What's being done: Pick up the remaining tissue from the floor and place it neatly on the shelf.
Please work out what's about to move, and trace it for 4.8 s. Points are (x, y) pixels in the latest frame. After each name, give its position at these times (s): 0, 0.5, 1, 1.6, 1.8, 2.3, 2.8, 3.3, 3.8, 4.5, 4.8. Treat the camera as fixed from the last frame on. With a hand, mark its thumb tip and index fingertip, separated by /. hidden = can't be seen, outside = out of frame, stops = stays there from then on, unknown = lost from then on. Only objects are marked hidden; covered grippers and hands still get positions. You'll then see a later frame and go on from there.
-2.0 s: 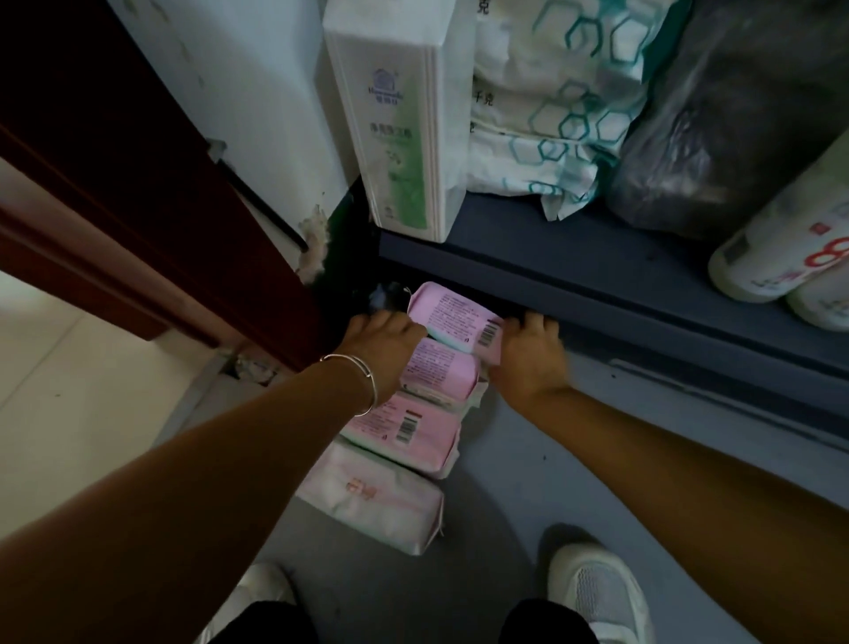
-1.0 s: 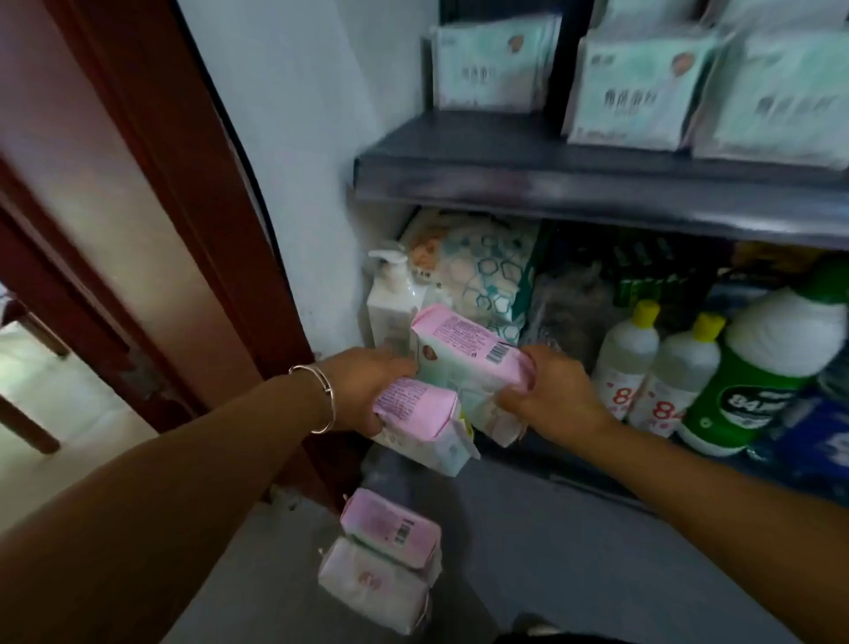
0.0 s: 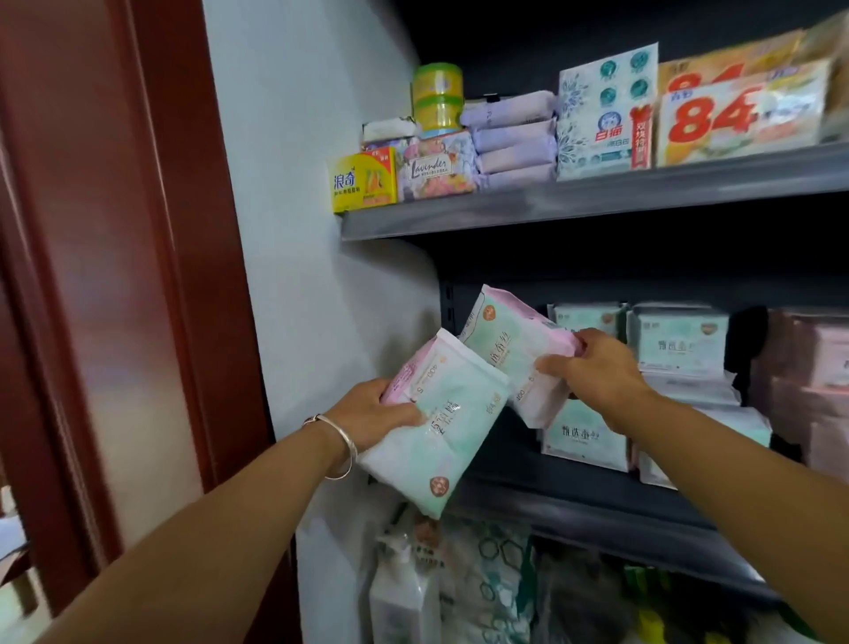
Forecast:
mint and pink tissue pack: (520, 352) (518, 321) (504, 308) (496, 323) (486, 336) (471, 347) (483, 348) (477, 332) (492, 309) (466, 361) (465, 376)
mint and pink tissue pack: (438, 421) (436, 368) (451, 356) (449, 369) (451, 377) (446, 392) (447, 389) (457, 386) (445, 398) (437, 415) (437, 416)
left hand: (431, 418)/(420, 402) (437, 351)/(418, 355) (448, 343)/(440, 342) (443, 350)/(437, 355) (446, 350)/(440, 361) (442, 361)/(431, 373) (439, 358)/(427, 370) (442, 359)/(434, 373) (432, 385)/(421, 400) (435, 387)/(419, 409) (433, 390)/(421, 410)
right hand: (537, 361)/(553, 349) (535, 321)/(550, 319) (525, 317)/(532, 322) (500, 328)/(517, 323) (497, 317)/(499, 339) (472, 343)/(514, 306) (473, 336)/(502, 327) (498, 322)/(500, 321) (501, 306)/(519, 288) (485, 352)/(493, 339) (493, 378)/(498, 358)

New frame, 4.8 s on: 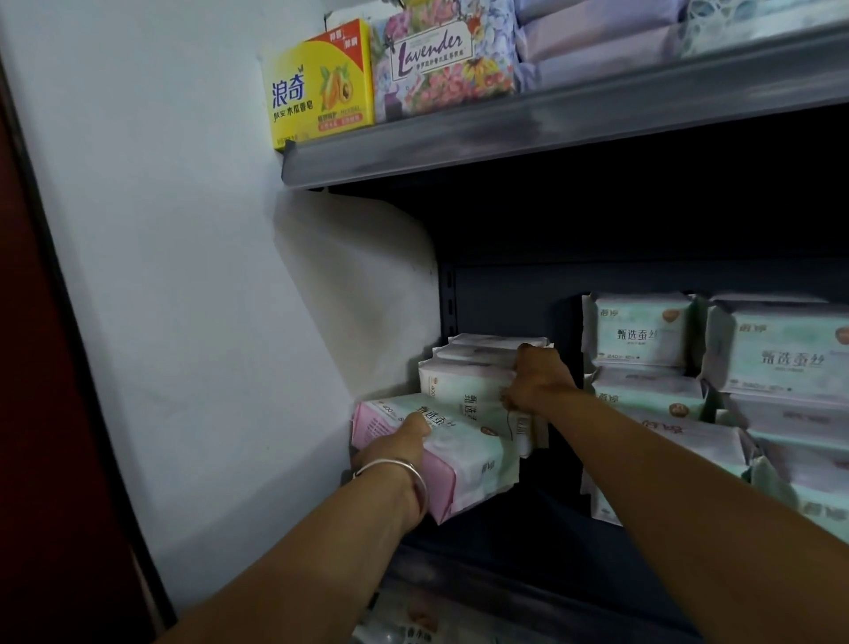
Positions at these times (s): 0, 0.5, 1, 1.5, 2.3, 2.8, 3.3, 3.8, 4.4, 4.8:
mint and pink tissue pack: (475, 392) (468, 388) (483, 329) (535, 298) (530, 303) (524, 303) (513, 305) (515, 302) (490, 313) (464, 358)
mint and pink tissue pack: (438, 451) (440, 456) (445, 413) (461, 395) (466, 401) (469, 404) (476, 406) (472, 403) (482, 415) (482, 415)
left hand: (433, 418)/(415, 437) (435, 423)/(421, 441) (434, 415)/(436, 413) (459, 399)/(452, 399) unknown
right hand: (513, 395)/(519, 367) (497, 405)/(520, 353) (512, 344)/(539, 314) (572, 311)/(602, 271) (566, 312)/(592, 269) (561, 316)/(586, 275) (547, 315)/(572, 276) (548, 309)/(572, 269) (558, 347)/(561, 294) (549, 435)/(529, 378)

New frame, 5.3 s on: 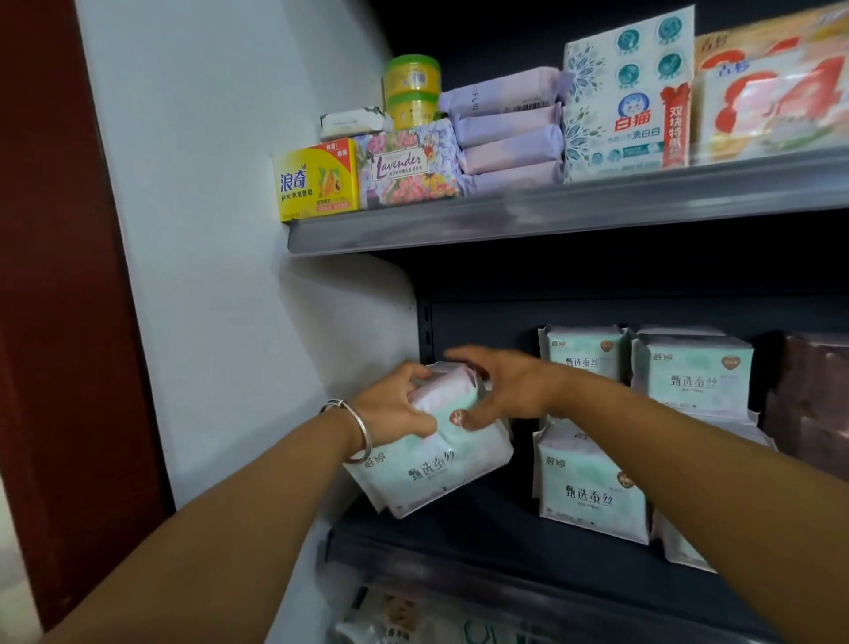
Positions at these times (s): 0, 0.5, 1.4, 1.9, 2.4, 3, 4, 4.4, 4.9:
mint and pink tissue pack: (431, 445) (465, 329) (461, 347) (470, 344) stops
left hand: (430, 427)/(434, 374) (419, 376)/(419, 342) (403, 416)/(421, 407) (426, 462)/(423, 432) outside outside outside outside outside
right hand: (457, 425)/(440, 351) (482, 326)/(505, 301) (496, 345)/(489, 312) (483, 403)/(468, 369) outside outside outside outside outside

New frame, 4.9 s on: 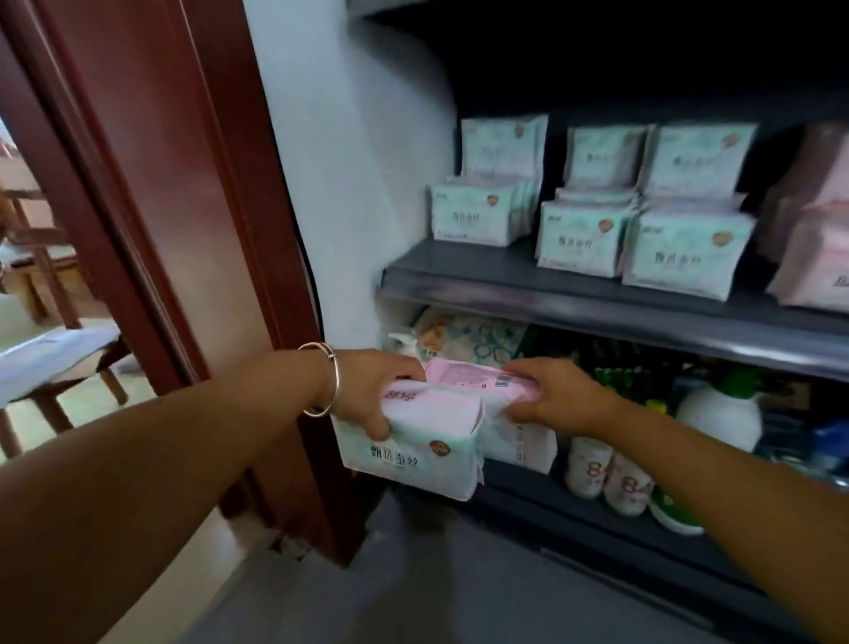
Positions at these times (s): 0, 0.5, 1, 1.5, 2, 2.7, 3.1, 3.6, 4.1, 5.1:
mint and pink tissue pack: (497, 406) (555, 196) (601, 117) (588, 122) (585, 127) (573, 125) (546, 138) (507, 168) (468, 203) (452, 226)
mint and pale pink tissue pack: (411, 438) (445, 250) (467, 163) (488, 145) (492, 155) (486, 147) (487, 154) stops
left hand: (388, 435)/(421, 393) (411, 256)/(445, 222) (447, 172)/(468, 144) (480, 150)/(492, 120) (483, 147)/(497, 113) (508, 154)/(510, 116) (531, 138)/(526, 167) (507, 152)/(498, 176) (444, 205)/(431, 212) (429, 234)/(424, 233)
right hand: (506, 415)/(497, 375) (557, 213)/(560, 183) (620, 126)/(632, 98) (617, 126)/(626, 95) (614, 127)/(623, 96) (603, 127)/(606, 109) (568, 152)/(596, 109) (518, 237)/(528, 179) (484, 204)/(504, 191) (469, 231)/(488, 196)

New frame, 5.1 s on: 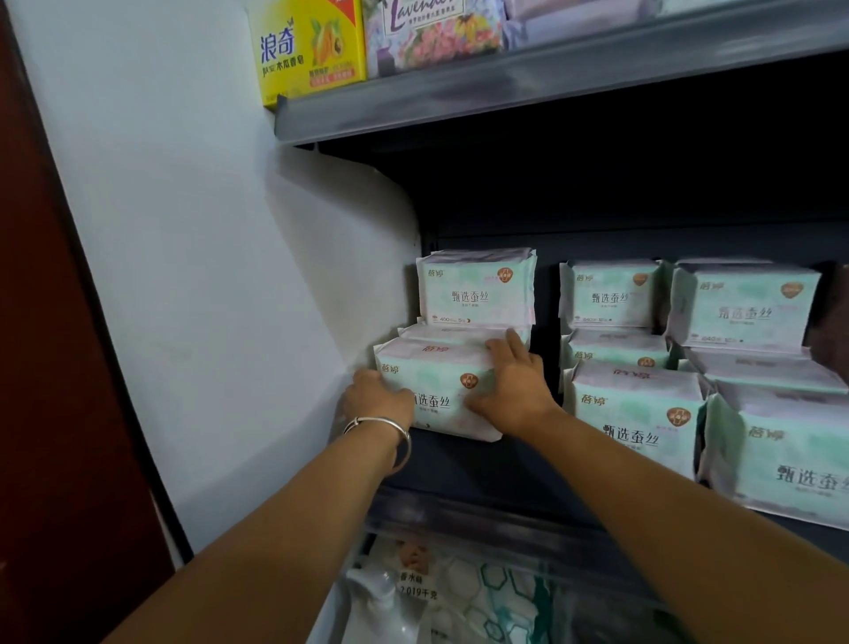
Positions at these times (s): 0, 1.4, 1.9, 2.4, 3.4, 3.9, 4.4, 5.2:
mint green tissue pack: (637, 422) (620, 419) (624, 416) (617, 395) (634, 397) (625, 391) stops
mint green tissue pack: (785, 462) (785, 462) (785, 462) (785, 462) (803, 463) (785, 448) (778, 444) (793, 444)
left hand: (406, 398)/(396, 389) (557, 428)/(539, 370) (597, 431)/(567, 344) (587, 402)/(577, 346) (654, 403)/(659, 344) (697, 421)/(710, 366) (660, 406)/(648, 353) outside
right hand: (465, 394)/(484, 341) (644, 433)/(628, 372) (667, 416)/(656, 379) (665, 381)/(652, 364) (687, 395)/(701, 371) (809, 449)/(737, 389) (802, 443)/(734, 380) outside

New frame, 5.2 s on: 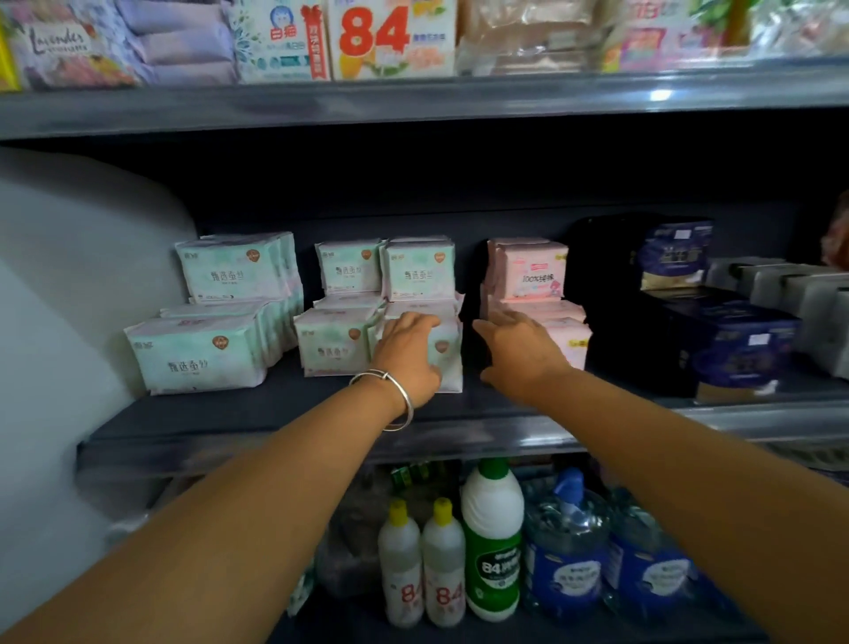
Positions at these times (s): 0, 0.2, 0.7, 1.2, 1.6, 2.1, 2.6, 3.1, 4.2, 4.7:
left hand: (432, 367)/(437, 314) (486, 384)/(474, 327) (519, 373)/(479, 316) (572, 379)/(526, 336) (559, 379)/(536, 345) (569, 355)/(528, 277) (730, 366)/(645, 293) (723, 378)/(642, 322) (808, 338)/(776, 252) outside/(825, 320)
right hand: (487, 366)/(476, 318) (542, 381)/(534, 331) (555, 384)/(552, 309) (563, 370)/(556, 305) (555, 368)/(550, 322) (605, 364)/(586, 294) (820, 378)/(747, 306) (770, 362)/(705, 286) outside/(799, 287) outside

